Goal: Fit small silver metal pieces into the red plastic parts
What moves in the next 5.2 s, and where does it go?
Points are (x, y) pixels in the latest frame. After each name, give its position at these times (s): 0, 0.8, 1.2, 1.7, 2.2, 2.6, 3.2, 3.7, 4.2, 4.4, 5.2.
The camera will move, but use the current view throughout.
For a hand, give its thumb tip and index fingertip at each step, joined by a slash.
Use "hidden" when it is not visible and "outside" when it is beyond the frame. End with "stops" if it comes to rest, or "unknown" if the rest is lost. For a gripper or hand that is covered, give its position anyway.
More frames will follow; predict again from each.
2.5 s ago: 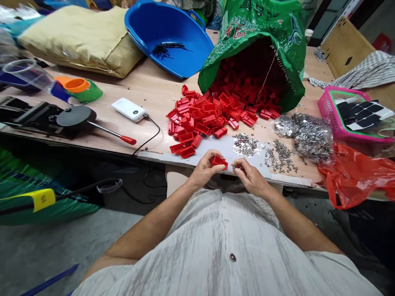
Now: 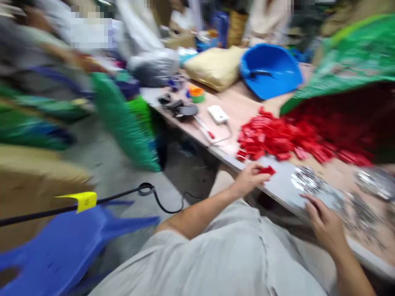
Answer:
red plastic part: (267, 171) (296, 203) (297, 201) (301, 201) (297, 203) (295, 205) (294, 207) (301, 207) (301, 209) (300, 210) (293, 199)
small yellow-handled screwdriver: hidden hidden hidden (334, 213) hidden hidden hidden (321, 213) (323, 217) (323, 217) hidden
left hand: (273, 178)/(269, 172) (299, 215)/(294, 198) (300, 212)/(300, 199) (304, 205)/(309, 193) (299, 197)/(309, 195) (298, 197)/(310, 199) (300, 198)/(306, 194) (306, 206)/(308, 200) (301, 217)/(309, 209) (299, 216)/(306, 207) (295, 200)/(290, 189)
right hand: (308, 207)/(302, 198) (339, 215)/(336, 211) (338, 214)/(336, 211) (317, 206)/(312, 204) (312, 204)/(307, 202) (310, 208)/(304, 204) (309, 206)/(308, 206) (307, 208)/(312, 211) (308, 212)/(308, 207) (309, 216)/(307, 209) (324, 189)/(320, 188)

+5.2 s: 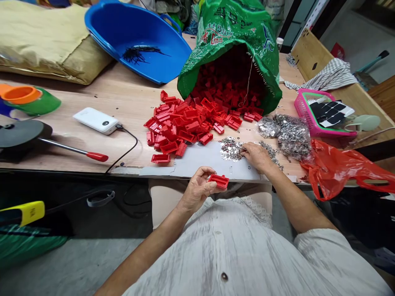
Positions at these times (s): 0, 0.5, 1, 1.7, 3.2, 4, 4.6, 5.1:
red plastic part: (218, 182) (219, 180) (219, 173) (220, 174) (213, 169) (217, 177) (221, 190) hidden
left hand: (218, 183)/(214, 173) (217, 179)/(217, 169) (218, 172)/(218, 161) (223, 177)/(221, 165) (221, 175)/(218, 165) (214, 169)/(215, 174) (222, 184)/(216, 190) (220, 190)/(218, 184)
right hand: (243, 153)/(241, 153) (243, 153)/(241, 153) (235, 165)/(234, 166) (233, 177)/(229, 169) (228, 174)/(223, 173) (225, 180)/(218, 171) (247, 169)/(241, 165) (255, 163)/(254, 163)

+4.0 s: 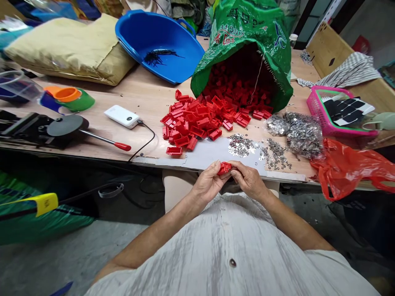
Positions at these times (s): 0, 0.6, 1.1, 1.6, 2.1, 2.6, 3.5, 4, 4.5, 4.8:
red plastic part: (224, 169) (227, 182) hidden hidden hidden hidden hidden hidden hidden hidden
red plastic part: (174, 150) (174, 150) (174, 150) (173, 151) (197, 161) (225, 173) (223, 173) (224, 177) (225, 176) (227, 177)
left hand: (222, 161)/(222, 165) (228, 176)/(223, 181) (227, 183)/(225, 178) (177, 155)/(169, 143) (199, 167)/(195, 156) (222, 172)/(231, 163) (222, 171)/(229, 167) (224, 175)/(233, 170) (224, 173)/(233, 167) (226, 173)/(234, 166)
right hand: (232, 172)/(225, 164) (253, 164)/(247, 160) (262, 159)/(261, 160) (260, 156)/(261, 155) (258, 152)/(257, 153) (234, 165)/(232, 165) (233, 171)/(225, 167) (235, 175)/(227, 176) (239, 173)/(234, 175) (237, 174)/(231, 176)

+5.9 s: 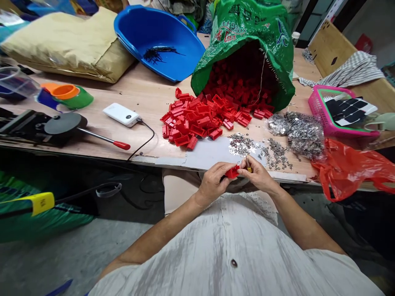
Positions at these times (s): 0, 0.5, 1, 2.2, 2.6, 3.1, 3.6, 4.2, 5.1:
red plastic part: (232, 172) (233, 176) (232, 179) (221, 168) (222, 166) (226, 161) (224, 162) (223, 162) (220, 163)
small yellow-handled screwdriver: (249, 166) (248, 170) (246, 173) hidden hidden hidden hidden (233, 166) hidden
left hand: (234, 176)/(238, 166) (238, 182)/(240, 172) (237, 185)/(237, 177) (222, 172)/(220, 157) (223, 169)/(221, 154) (229, 165)/(228, 150) (229, 169)/(228, 156) (228, 169)/(230, 158) (224, 160)/(221, 161)
right hand: (238, 169)/(244, 169) (237, 173)/(243, 172) (236, 176)/(240, 173) (249, 152)/(247, 152) (251, 151)/(249, 150) (235, 167)/(232, 169) (241, 167)/(233, 158) (234, 169)/(230, 167) (235, 170)/(228, 160)

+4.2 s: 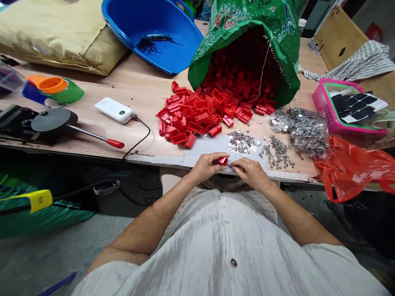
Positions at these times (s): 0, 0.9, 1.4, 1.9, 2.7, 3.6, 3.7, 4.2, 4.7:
red plastic part: (222, 161) (220, 163) (225, 171) (221, 183) hidden hidden hidden hidden hidden
red plastic part: (215, 130) (215, 130) (215, 130) (215, 130) (216, 131) (228, 166) (228, 166) (226, 168) (228, 173)
small yellow-handled screwdriver: (233, 165) hidden hidden hidden (263, 159) (248, 164) (247, 163) (248, 169) (246, 171)
left hand: (228, 168)/(230, 157) (223, 160)/(220, 161) (222, 162)/(223, 167) (226, 187)/(225, 184) (214, 133)/(215, 130) (233, 174)/(232, 161) (235, 173)/(231, 160) (231, 169)/(232, 162) (232, 174)/(233, 167)
right hand: (234, 168)/(229, 166) (235, 170)/(228, 160) (233, 171)/(224, 166) (266, 158)/(265, 157) (255, 158)/(252, 156) (236, 163)/(236, 164) (236, 163)/(235, 163) (238, 166)/(234, 167) (237, 168)/(232, 169)

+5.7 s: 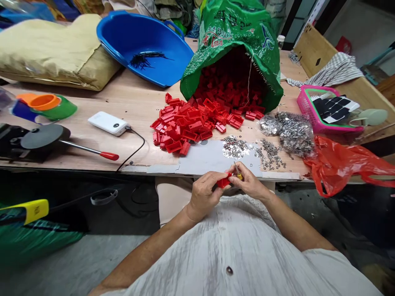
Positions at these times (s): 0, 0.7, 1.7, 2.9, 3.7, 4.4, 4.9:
red plastic part: (225, 181) (219, 177) (218, 169) (220, 170) (223, 167) (218, 166) (219, 166)
small yellow-handled screwdriver: (239, 174) hidden hidden hidden hidden (230, 171) hidden
left hand: (229, 185)/(231, 177) (221, 182)/(221, 168) (222, 173)/(219, 159) (223, 172)/(220, 158) (224, 170)/(225, 156) (224, 173)/(226, 163) (222, 173)/(224, 166)
right hand: (229, 178)/(231, 174) (254, 154)/(251, 153) (246, 159)/(242, 160) (246, 160)/(243, 160) (232, 175)/(228, 170) (231, 173)/(226, 172) (228, 173)/(225, 173)

